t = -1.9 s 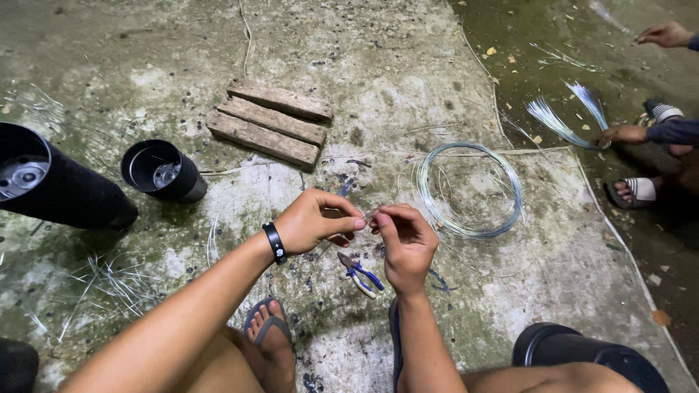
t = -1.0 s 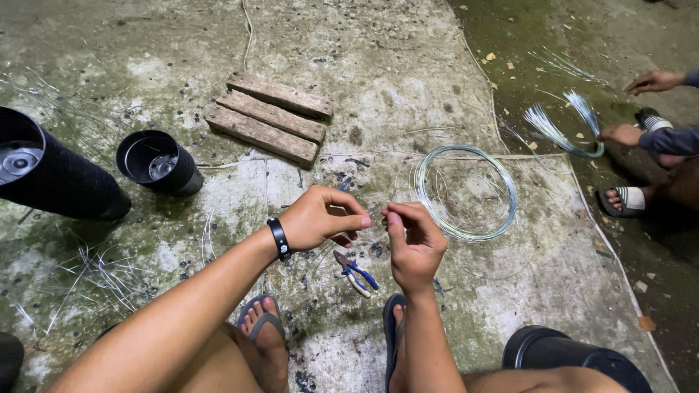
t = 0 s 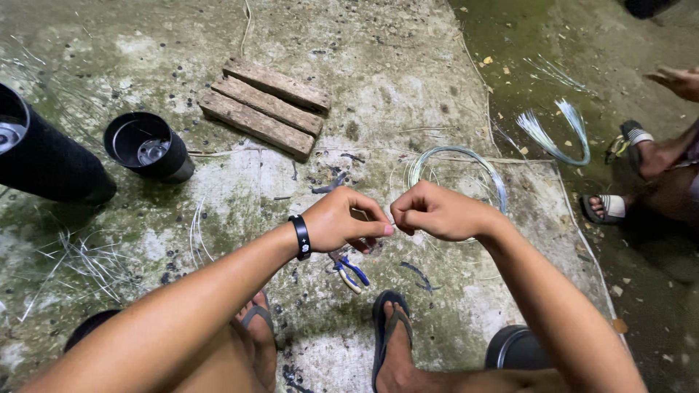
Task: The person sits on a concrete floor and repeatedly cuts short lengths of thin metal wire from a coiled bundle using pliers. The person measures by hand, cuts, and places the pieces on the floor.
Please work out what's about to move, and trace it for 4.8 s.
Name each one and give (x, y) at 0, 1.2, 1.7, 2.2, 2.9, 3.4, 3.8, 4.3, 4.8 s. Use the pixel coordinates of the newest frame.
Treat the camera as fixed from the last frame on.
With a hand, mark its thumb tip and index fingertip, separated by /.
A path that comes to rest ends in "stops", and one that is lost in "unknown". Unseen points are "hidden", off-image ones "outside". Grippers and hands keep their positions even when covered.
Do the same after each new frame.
bunch of thin wire strands: (392, 225) (397, 231) (403, 214) (396, 180) (401, 178) (412, 178) (407, 175) (422, 183) (415, 173)
left hand: (388, 229)/(384, 234) (380, 248)/(382, 246) (392, 230)/(395, 229) (391, 192)/(392, 191) (392, 193)/(396, 191) (398, 218)/(397, 213) (398, 203)/(398, 200) (404, 221)/(404, 213) (406, 211)/(404, 208)
right hand: (404, 222)/(411, 232) (436, 206)/(458, 209) (440, 190)/(422, 178) (377, 245)/(379, 235) (382, 248)/(378, 246) (395, 230)/(392, 226) (391, 239)/(390, 235) (401, 234)/(398, 231) (403, 231)/(400, 228)

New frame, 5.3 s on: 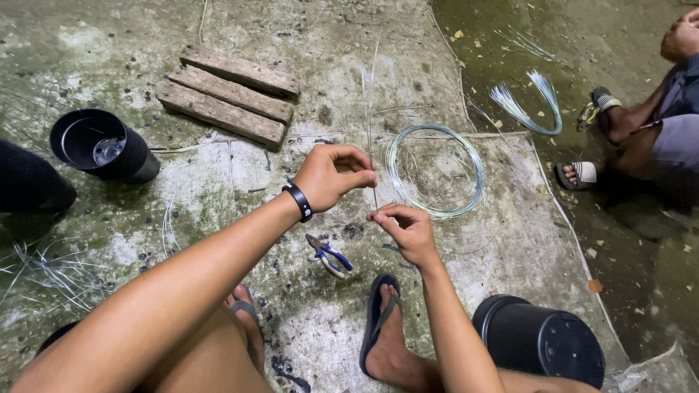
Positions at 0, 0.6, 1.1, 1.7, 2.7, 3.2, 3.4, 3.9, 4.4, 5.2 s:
blue and white handled pliers: (327, 253) (327, 253) (327, 253) (327, 253) (327, 253) (327, 253) (327, 252) (322, 256) (320, 244) (338, 218)
bunch of thin wire strands: (370, 153) (382, 165) (379, 170) (365, 178) (347, 238) (333, 230) (331, 228) (306, 210) (304, 204) (318, 206)
left hand: (371, 177)/(370, 173) (379, 200)/(376, 197) (378, 198)/(375, 197) (369, 194)/(367, 193) (344, 244)/(341, 244) (330, 229)/(327, 232) (327, 230)/(323, 232) (304, 210)/(299, 215) (299, 201)/(295, 205) (315, 206)/(310, 209)
right hand: (378, 219)/(373, 218) (379, 218)/(375, 216) (378, 217)/(374, 214) (376, 225)/(373, 223) (347, 250)/(344, 246) (329, 281)/(337, 256) (325, 281)/(333, 255) (321, 273)/(323, 266) (316, 263)/(310, 254) (328, 238)/(329, 235)

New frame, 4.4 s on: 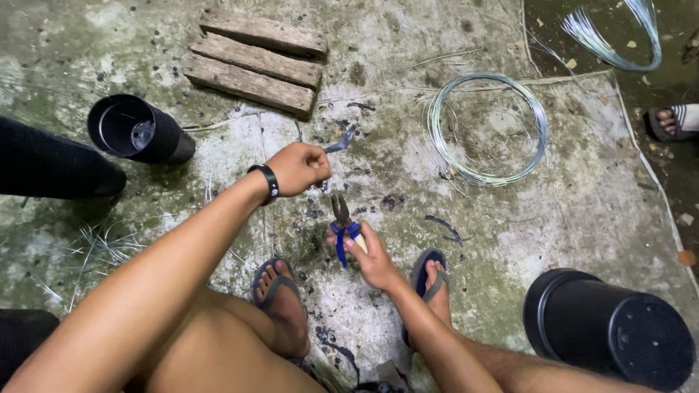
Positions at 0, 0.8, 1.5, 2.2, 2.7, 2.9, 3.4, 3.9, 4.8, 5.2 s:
blue and white handled pliers: (345, 227) (361, 202) (364, 199) (366, 200) (358, 203) (355, 206) (341, 220) (342, 223) (339, 223) (334, 252)
bunch of thin wire strands: (331, 175) (346, 178) (350, 179) (346, 184) (306, 190) (292, 188) (345, 195) (351, 194) (348, 191) (340, 189)
left hand: (326, 172)/(322, 176) (342, 179)/(337, 181) (345, 182)/(340, 183) (342, 185)/(340, 188) (292, 196)/(285, 192) (279, 196)/(272, 192) (343, 197)/(334, 197) (350, 199)/(343, 201) (345, 199)/(341, 197) (336, 197)/(334, 196)
right hand: (347, 238)/(341, 228) (357, 215)/(359, 210) (361, 211)/(359, 206) (364, 210)/(362, 211) (356, 214)/(355, 214) (353, 216)/(353, 218) (339, 231)/(345, 230) (341, 231)/(349, 233) (337, 233)/(344, 234) (339, 266)/(346, 259)

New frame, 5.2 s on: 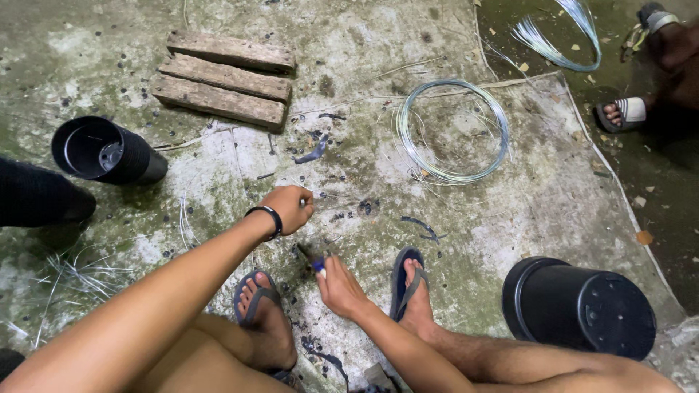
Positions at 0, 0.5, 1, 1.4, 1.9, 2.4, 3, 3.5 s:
blue and white handled pliers: (315, 263) (342, 274) stops
coil of silver wire: (453, 131) (453, 131) (453, 131) (453, 123) (450, 120) (458, 142) (458, 143) (454, 147)
bunch of thin wire strands: (315, 200) (314, 206) (307, 196) (301, 193) (224, 180) (122, 216) hidden hidden
left hand: (311, 208)/(310, 208) (310, 210)/(309, 211) (309, 196)/(307, 200) (305, 194)/(301, 201) (229, 182)/(229, 186) (250, 254)/(239, 251) (260, 264)/(247, 260) (50, 123)/(56, 125)
right hand: (320, 276)/(327, 268) (359, 236)/(362, 231) (417, 180)/(435, 153) (426, 169)/(431, 158) (438, 140)/(445, 134) (449, 180)/(454, 164) (409, 168)/(406, 162) (435, 139)/(413, 145)

